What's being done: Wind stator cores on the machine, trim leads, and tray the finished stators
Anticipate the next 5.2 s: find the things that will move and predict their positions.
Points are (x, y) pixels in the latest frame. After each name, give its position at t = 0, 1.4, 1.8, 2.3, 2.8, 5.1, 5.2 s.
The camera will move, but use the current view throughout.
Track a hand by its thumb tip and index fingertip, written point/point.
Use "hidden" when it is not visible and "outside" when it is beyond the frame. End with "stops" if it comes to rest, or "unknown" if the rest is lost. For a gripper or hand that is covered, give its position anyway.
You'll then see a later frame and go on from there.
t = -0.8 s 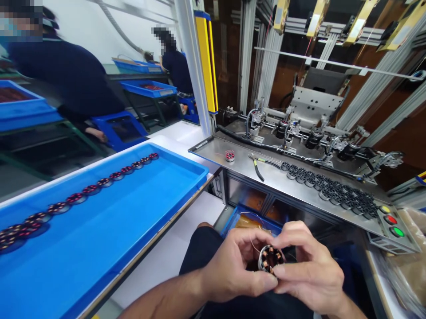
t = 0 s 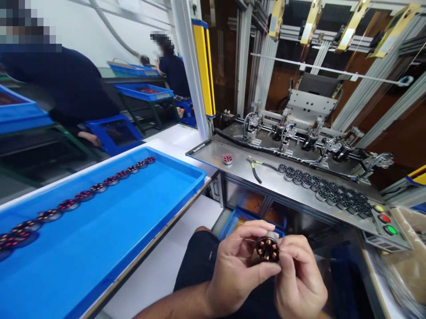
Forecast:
copper-wound stator: (268, 247) (275, 247) (276, 253) (273, 261) (279, 269) (243, 242) (237, 245)
left hand: (279, 274)/(266, 233) (274, 264)/(272, 241) (275, 274)/(268, 247) (264, 274)/(262, 257) (273, 240)/(285, 266) (241, 286)/(253, 232) (228, 282)/(235, 231)
right hand: (285, 252)/(278, 257) (293, 252)/(288, 262) (284, 245)/(283, 268) (287, 249)/(283, 265) (298, 271)/(291, 273) unknown

